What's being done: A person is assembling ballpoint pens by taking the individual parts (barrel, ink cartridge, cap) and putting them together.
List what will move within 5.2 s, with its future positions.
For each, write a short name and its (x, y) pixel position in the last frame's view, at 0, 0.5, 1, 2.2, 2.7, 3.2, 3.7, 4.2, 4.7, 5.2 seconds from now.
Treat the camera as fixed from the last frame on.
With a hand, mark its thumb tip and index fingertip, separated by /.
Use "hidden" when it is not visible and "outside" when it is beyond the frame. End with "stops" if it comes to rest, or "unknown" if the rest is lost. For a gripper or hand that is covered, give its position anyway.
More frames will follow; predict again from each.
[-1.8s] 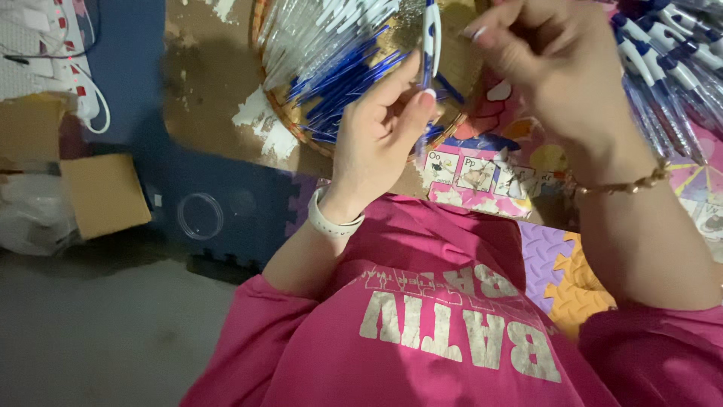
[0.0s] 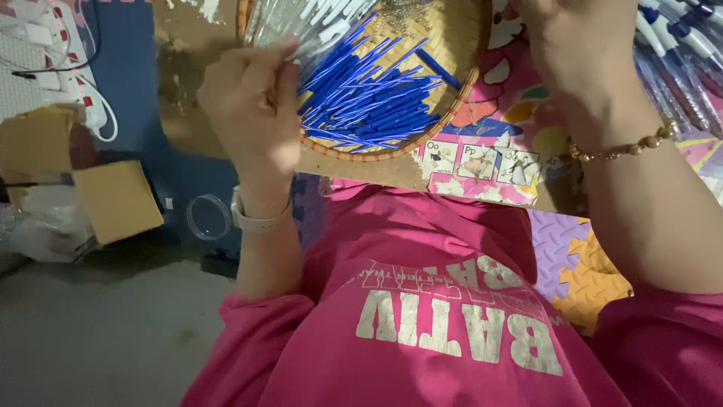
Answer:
clear pen barrel with white clip: hidden hidden hidden (475, 39) (426, 61) (431, 71) (427, 64) (421, 57) (421, 60) (427, 60)
left hand: (288, 54)/(292, 40) (306, 58)/(303, 53) (334, 43)/(340, 32) (457, 110)/(444, 52) (429, 105)/(421, 59) (432, 113)/(428, 62) (430, 108)/(421, 65) (427, 99)/(418, 59) (428, 102)/(417, 63) (408, 95)/(413, 57)

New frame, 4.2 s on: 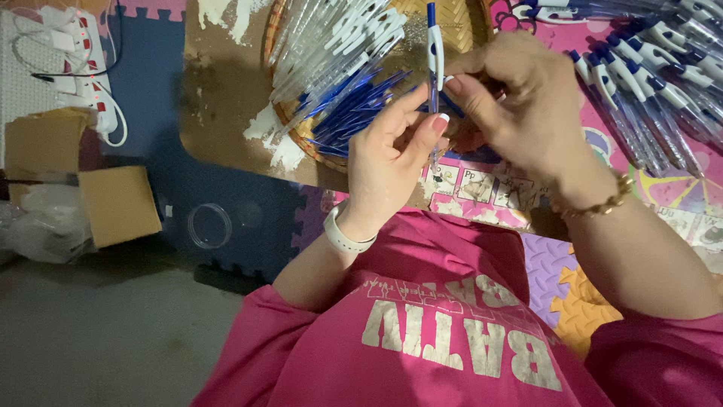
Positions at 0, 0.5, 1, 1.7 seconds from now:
clear pen barrel with white clip: (435, 86) (435, 88) (441, 88) (424, 74)
blue pen push button: (432, 15) (435, 21) (477, 36) (501, 35)
left hand: (439, 123)/(432, 87) (439, 126)/(430, 91) (423, 117)/(428, 85) (403, 89)/(413, 70)
right hand: (448, 76)/(448, 81) (450, 75)/(449, 81) (486, 39)/(485, 50) (500, 24)/(486, 37)

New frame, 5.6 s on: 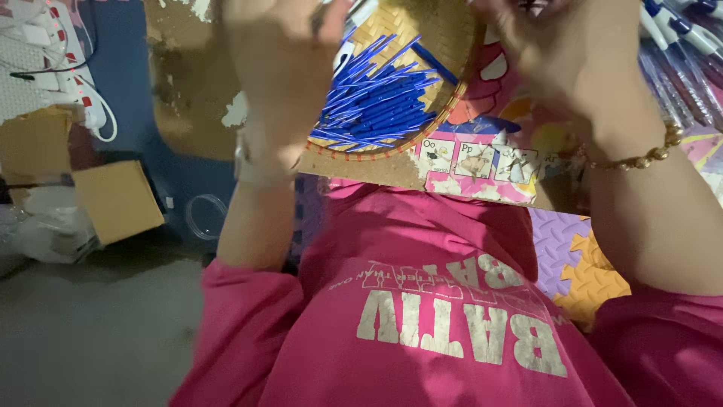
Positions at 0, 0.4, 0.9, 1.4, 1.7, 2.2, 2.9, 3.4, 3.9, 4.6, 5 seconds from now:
clear pen barrel with white clip: hidden hidden hidden hidden (463, 27) (423, 45) (427, 54) (423, 60) (417, 48) (423, 86) (414, 14)
left hand: outside/(315, 29) (287, 52)/(278, 37) (324, 78)/(324, 59) (403, 83)/(403, 54) (458, 81)/(442, 33) (426, 79)/(418, 36) (428, 85)/(423, 46) (425, 87)/(420, 49) (416, 83)/(416, 44) (407, 104)/(428, 80) (410, 24)/(417, 15)
right hand: outside/(510, 13) (375, 100)/(366, 69) outside outside (470, 1)/(477, 6) (451, 24)/(461, 23) (446, 39)/(444, 41) (445, 38)/(446, 44) (456, 5)/(452, 5) outside outside

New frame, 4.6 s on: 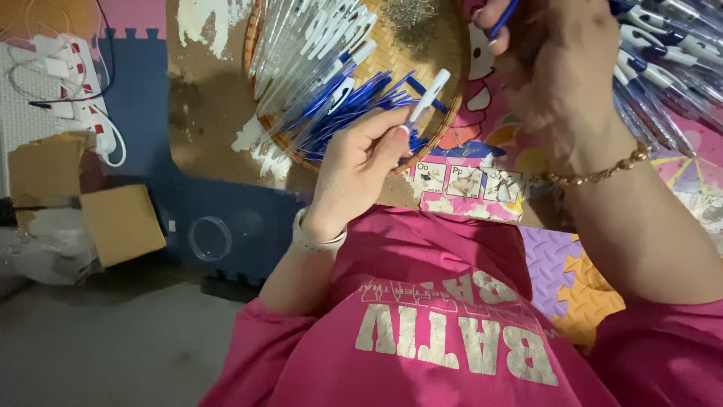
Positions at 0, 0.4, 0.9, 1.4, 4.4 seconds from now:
clear pen barrel with white clip: (415, 115) (405, 57) (403, 53) (391, 36) hidden
blue pen push button: (504, 18) (482, 12) (470, 9) (486, 1) hidden
thin blue ink refill: hidden hidden (389, 58) (450, 28) hidden
left hand: (401, 131)/(420, 110) (402, 65)/(407, 58) (383, 39)/(396, 44) (364, 25)/(388, 36) (348, 99)/(349, 80)
right hand: outside/(503, 9) (473, 18)/(453, 28) (457, 30)/(458, 40) (467, 18)/(470, 28) outside/(627, 13)

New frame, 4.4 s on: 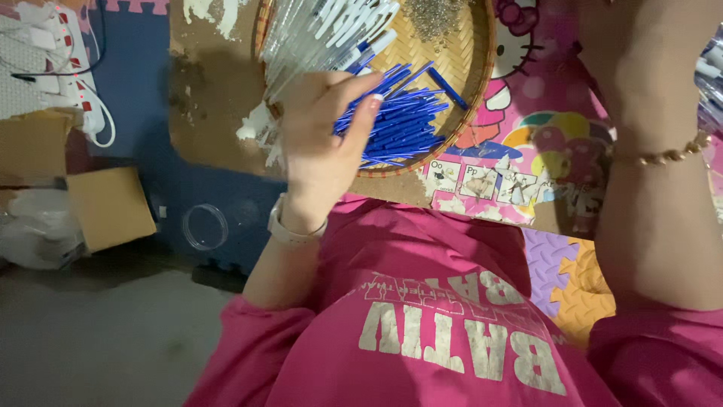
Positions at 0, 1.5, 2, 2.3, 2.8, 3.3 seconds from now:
clear pen barrel with white clip: hidden (452, 85) (449, 72) (441, 88) (452, 104) (426, 83)
blue pen push button: hidden (457, 12) outside (456, 16) (514, 29) (517, 34)
left hand: (372, 95)/(375, 74) (451, 126)/(443, 67) (448, 115)/(440, 55) (435, 126)/(433, 74) (436, 129)/(454, 115) (408, 97)/(417, 84)
right hand: outside/(659, 23) (470, 78)/(471, 70) (460, 61)/(464, 65) (494, 40)/(482, 30) outside/(514, 9) (519, 7)/(500, 36)

